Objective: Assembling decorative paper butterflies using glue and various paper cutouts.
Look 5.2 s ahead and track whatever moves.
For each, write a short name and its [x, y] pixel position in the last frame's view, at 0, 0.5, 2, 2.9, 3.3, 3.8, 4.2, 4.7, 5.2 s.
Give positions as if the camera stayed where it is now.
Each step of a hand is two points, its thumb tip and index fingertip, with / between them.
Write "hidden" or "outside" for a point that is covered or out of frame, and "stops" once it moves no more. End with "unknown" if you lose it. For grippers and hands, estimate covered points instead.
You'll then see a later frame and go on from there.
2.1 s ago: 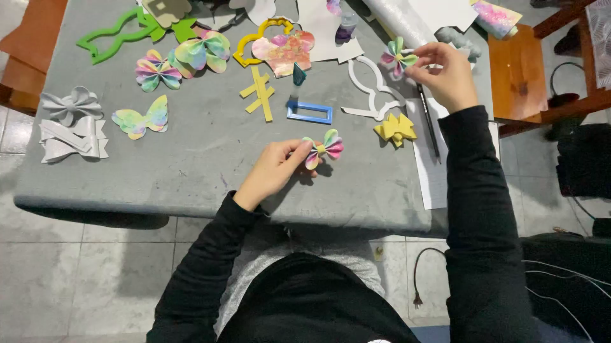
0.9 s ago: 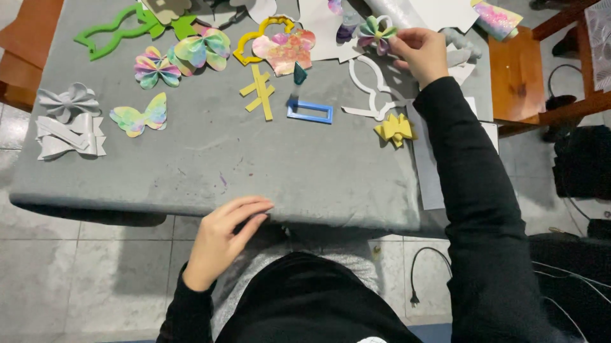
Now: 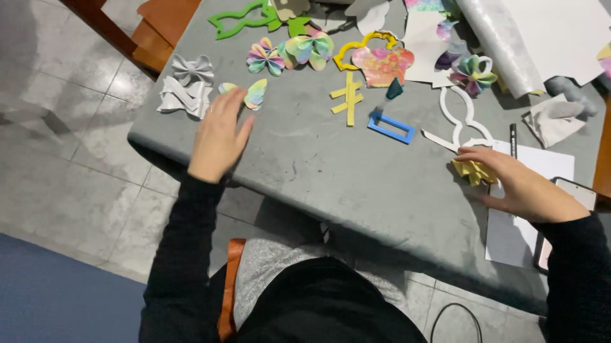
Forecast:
pastel paper butterfly cutout: [244, 96] [242, 94] [394, 172] [358, 186] [363, 183] stops
bunch of small yellow bows: [475, 171] [469, 168] [449, 174] [452, 165] stops
teal glue tube: [392, 92] [392, 92] [392, 92] [392, 92] [392, 92] [392, 92] [403, 79] [469, 102] [420, 193]
left hand: [251, 117]/[244, 92] [246, 109]/[230, 99] [381, 185]/[384, 160] [346, 185]/[351, 162] [351, 182]/[347, 154] [394, 100]/[391, 68] [392, 101]/[383, 95] [393, 106]/[384, 89] [346, 213]/[350, 199]
right hand: [472, 196]/[457, 158] [468, 191]/[460, 155] [456, 184]/[476, 164] [434, 187]/[420, 190] [430, 192]/[422, 176] [409, 83]/[441, 43] [404, 79]/[408, 66] [479, 96]/[483, 95] [440, 189]/[433, 182]

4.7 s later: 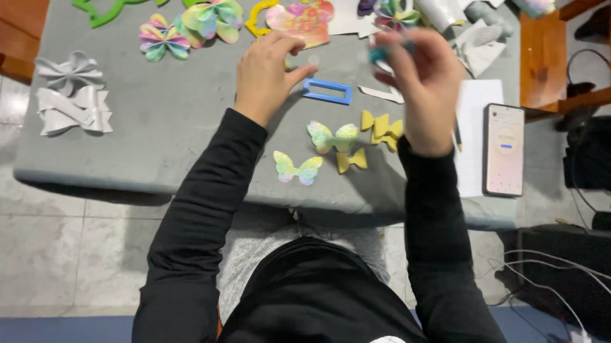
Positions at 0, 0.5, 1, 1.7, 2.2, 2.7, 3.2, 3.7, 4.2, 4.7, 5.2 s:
teal glue tube: [384, 53] [358, 154] [352, 156] [333, 151] [326, 147] [324, 147] [324, 148] [324, 148] [324, 147] [327, 147] [332, 148]
left hand: [314, 68]/[299, 51] [293, 197]/[294, 182] [313, 197]/[305, 171] [329, 200]/[318, 172] [328, 197]/[319, 170] stops
right hand: [393, 44]/[397, 42] [380, 146]/[372, 140] [372, 148]/[364, 142] [337, 150]/[340, 148] [327, 146]/[332, 146] [326, 148]/[331, 148] [327, 148]/[332, 149] [326, 147]/[331, 148] [325, 146]/[331, 149] [329, 146]/[334, 147] [331, 146]/[337, 150]

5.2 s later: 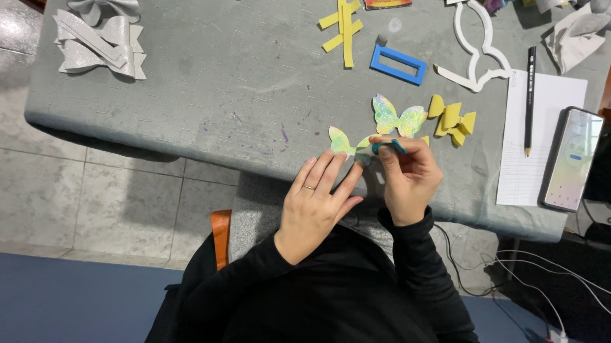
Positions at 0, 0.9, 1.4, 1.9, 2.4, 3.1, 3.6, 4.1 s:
small yellow bow: hidden [411, 150] [411, 150] [417, 158] [364, 157] [361, 162] stops
teal glue tube: [383, 148] [405, 19] [428, 28] stops
left hand: [364, 196]/[360, 165] [359, 196]/[359, 166] [358, 205]/[360, 184] [348, 199]/[345, 182] [358, 174]/[359, 154] [353, 174]/[357, 164] stops
right hand: [380, 144]/[385, 149] [406, 18]/[409, 5] [469, 94]/[497, 63] [434, 168]/[437, 148] [378, 172]/[383, 160] [374, 173]/[374, 168] stops

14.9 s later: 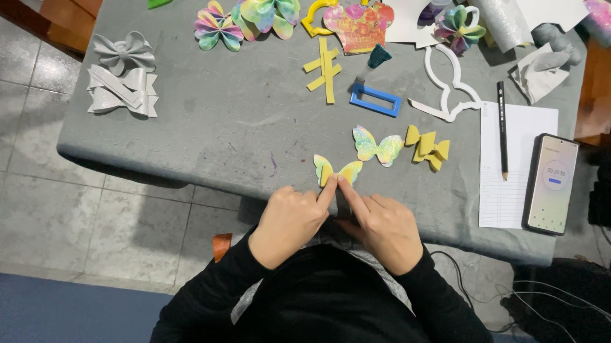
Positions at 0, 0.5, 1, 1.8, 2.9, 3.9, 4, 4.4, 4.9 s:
left hand: [319, 206]/[335, 179] [320, 207]/[335, 178] [319, 206]/[335, 179] [319, 204]/[335, 177] [321, 207]/[335, 180] [315, 204]/[333, 180] [312, 204]/[333, 180] [319, 187]/[331, 169] [324, 179]/[333, 160]
right hand: [345, 220]/[341, 180] [344, 219]/[340, 179] [344, 219]/[341, 180] [345, 219]/[340, 181] [344, 218]/[340, 180] [344, 219]/[341, 180] [343, 219]/[340, 179] [341, 208]/[343, 169] [365, 193]/[374, 172]

